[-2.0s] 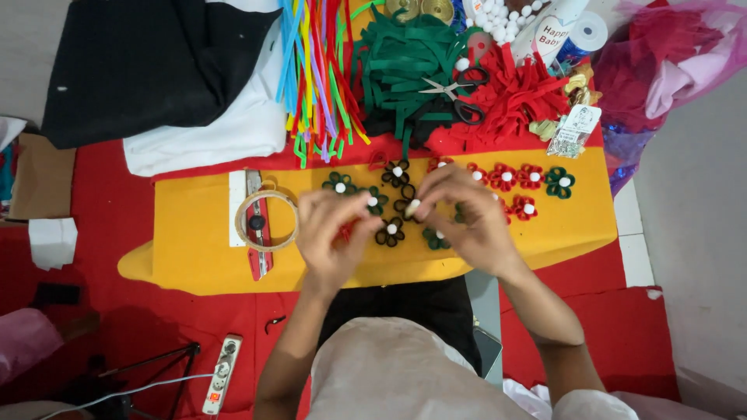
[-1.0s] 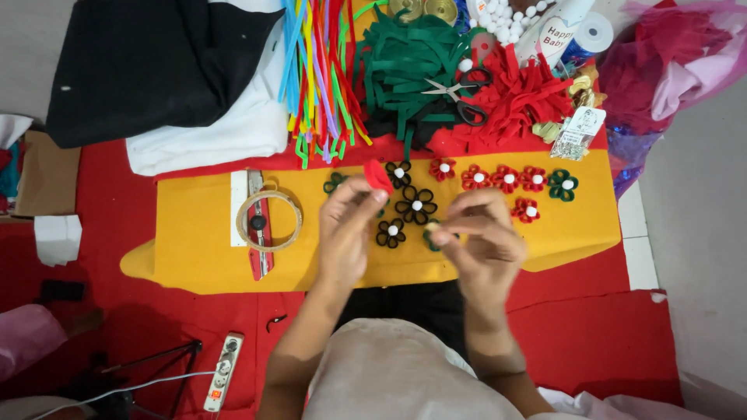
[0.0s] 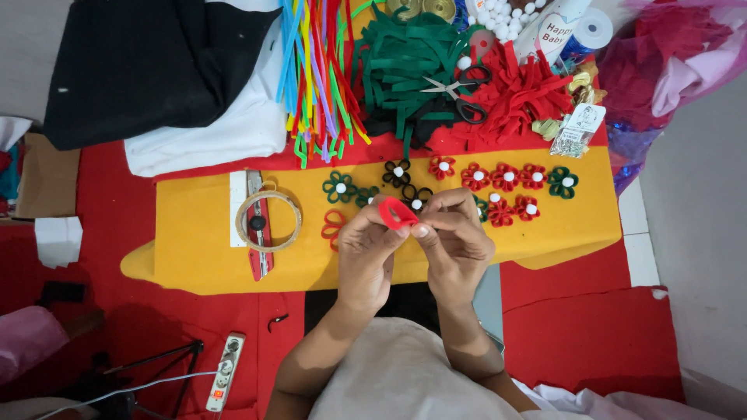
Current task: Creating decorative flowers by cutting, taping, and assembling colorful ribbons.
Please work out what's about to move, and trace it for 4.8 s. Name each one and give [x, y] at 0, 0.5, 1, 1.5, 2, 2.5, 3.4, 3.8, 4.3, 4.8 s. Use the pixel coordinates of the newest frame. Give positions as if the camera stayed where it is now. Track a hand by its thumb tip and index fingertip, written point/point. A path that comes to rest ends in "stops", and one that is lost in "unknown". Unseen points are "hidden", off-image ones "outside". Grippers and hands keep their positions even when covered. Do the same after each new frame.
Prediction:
red felt strip loop: [398, 213] [406, 219] [390, 221] [392, 240] [403, 254] [400, 255] [386, 241] [370, 234] [350, 236] [348, 227]
small piece of yellow tape: [409, 229] [407, 240] [404, 250] [414, 255] [420, 264] hidden hidden hidden hidden hidden
left hand: [413, 227]/[403, 229] [419, 230]/[411, 234] [396, 240]/[397, 242] [403, 256]/[398, 253] [416, 267]/[403, 264] [416, 266]/[405, 257] [390, 247]/[373, 208] [373, 235]/[369, 204] [352, 239]/[348, 222] [350, 241]/[336, 213]
right hand: [414, 219]/[413, 223] [422, 220]/[423, 223] [429, 254]/[434, 235] [420, 245]/[422, 243] [421, 255]/[419, 257] [416, 250]/[427, 248] [411, 236]/[409, 242] [398, 223]/[390, 228] [370, 223]/[362, 214] [362, 208]/[361, 202]

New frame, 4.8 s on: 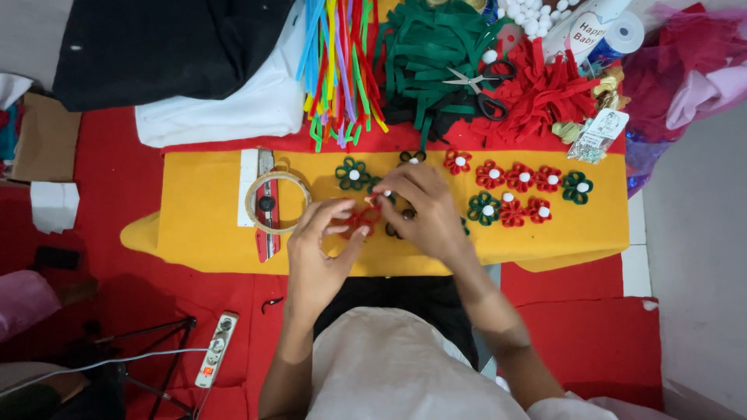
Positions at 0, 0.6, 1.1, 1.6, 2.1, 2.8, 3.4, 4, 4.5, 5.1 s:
red felt strip loop: [370, 213] [355, 205] [356, 206] [356, 205] [359, 205] [359, 205] [360, 204] [364, 200] stops
left hand: [365, 228]/[353, 199] [336, 219]/[344, 209] [337, 215]/[342, 211] [339, 217]/[342, 208] [344, 219]/[345, 210] [348, 216]/[348, 211] [350, 218]/[347, 212] [344, 223]/[347, 209] [350, 220]/[348, 213] [341, 241]/[339, 197]
right hand: [379, 195]/[378, 189] [358, 175]/[356, 191] [351, 180]/[358, 192] [356, 195]/[352, 196] [365, 209]/[368, 202] [362, 206]/[363, 203] [360, 208]/[368, 205] [363, 219]/[379, 220] [362, 216]/[375, 221] [388, 198]/[384, 195]

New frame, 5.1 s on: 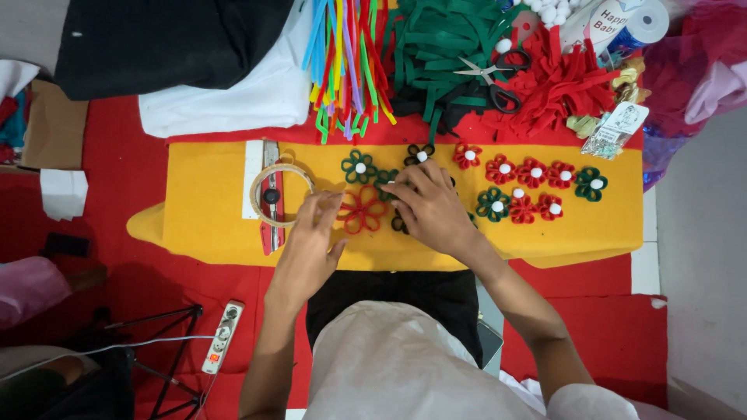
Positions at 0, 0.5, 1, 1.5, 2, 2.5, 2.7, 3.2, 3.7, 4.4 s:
left hand: [344, 239]/[344, 194] [348, 235]/[346, 191] [341, 221]/[338, 185] [312, 207]/[309, 193] [308, 209]/[306, 193] [312, 208]/[311, 192] [319, 212]/[313, 192] [350, 221]/[347, 208] [357, 221]/[352, 211] [358, 220]/[354, 207]
right hand: [393, 197]/[390, 193] [385, 207]/[379, 195] [460, 117]/[455, 120] unknown

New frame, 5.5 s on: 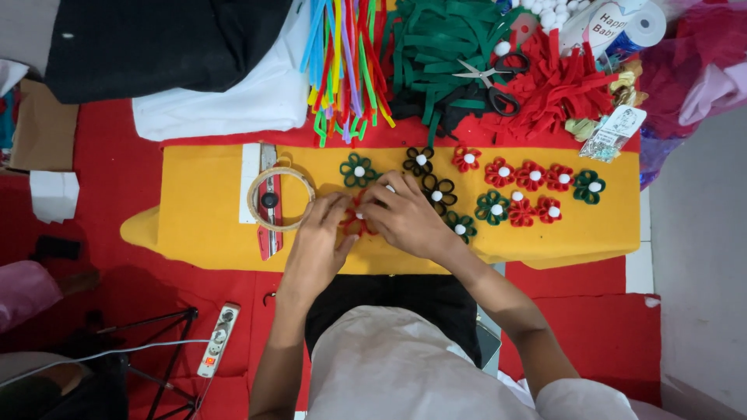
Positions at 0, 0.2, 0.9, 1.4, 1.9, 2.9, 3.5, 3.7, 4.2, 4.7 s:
roll of yellow tape: [281, 198] [281, 198] [282, 195] [292, 201] [373, 238] [401, 287] [405, 280] [410, 290] [418, 338] [394, 291]
left hand: [354, 236]/[350, 199] [351, 238]/[345, 199] [308, 219]/[277, 189] [316, 236]/[277, 194] [368, 287]/[341, 190] [419, 329]/[426, 252] [430, 318]/[420, 247] [429, 341]/[425, 255] [434, 341]/[438, 323] [410, 266]/[410, 265]
right hand: [363, 209]/[365, 216] [369, 206]/[366, 201] [575, 219]/[579, 219] [544, 204]/[547, 200] [411, 208]/[409, 196] [445, 222]/[477, 172] [456, 272]/[479, 251] [463, 273]/[482, 261] [451, 357]/[457, 290] [428, 295]/[426, 238]

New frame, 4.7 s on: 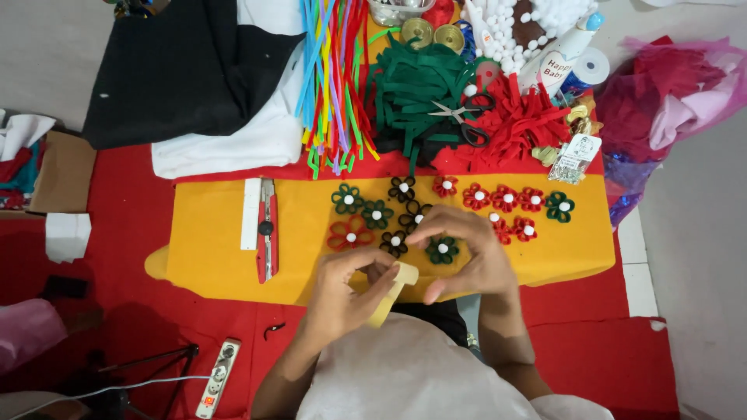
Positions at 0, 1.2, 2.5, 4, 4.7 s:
roll of yellow tape: [386, 293] [370, 247] [393, 242] [284, 211] [284, 212]
left hand: [400, 270]/[399, 269] [394, 251]/[380, 215] [399, 276]/[397, 259] [255, 213]/[248, 191] [259, 228]/[243, 214]
right hand: [416, 293]/[412, 243] [426, 225]/[418, 229] [418, 207]/[420, 217] [459, 138]/[459, 126] [438, 86]/[438, 77]

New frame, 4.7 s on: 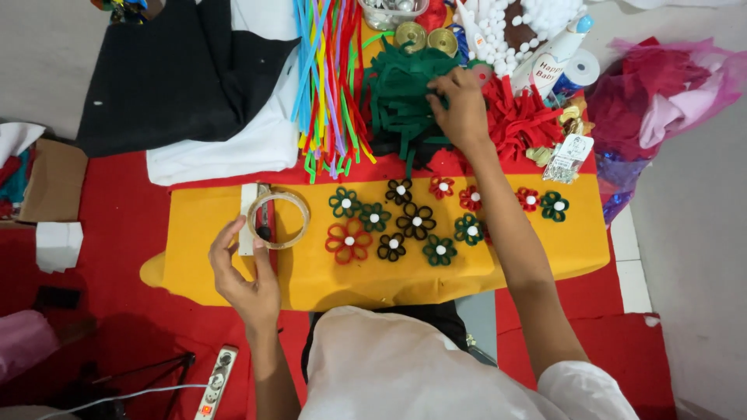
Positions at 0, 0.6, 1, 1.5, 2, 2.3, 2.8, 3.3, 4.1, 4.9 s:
green felt strip: hidden hidden hidden hidden hidden [444, 97] [395, 153] [402, 199] [408, 195] [398, 221]
left hand: [255, 239]/[239, 224] [271, 237]/[252, 218] [277, 240]/[258, 220] [287, 241]/[269, 218] [297, 240]/[284, 213] [311, 237]/[308, 216] [380, 192]/[374, 158] [392, 196]/[398, 178] [374, 205]/[388, 174] [406, 247]/[384, 188]
right hand: [431, 93]/[431, 84] [449, 97]/[454, 97] [454, 92]/[460, 80] [466, 87]/[466, 81] [460, 96]/[460, 84] [469, 92]/[463, 90] [419, 159]/[419, 152] [413, 202]/[414, 187] [414, 196]/[416, 186] [412, 224]/[417, 218]

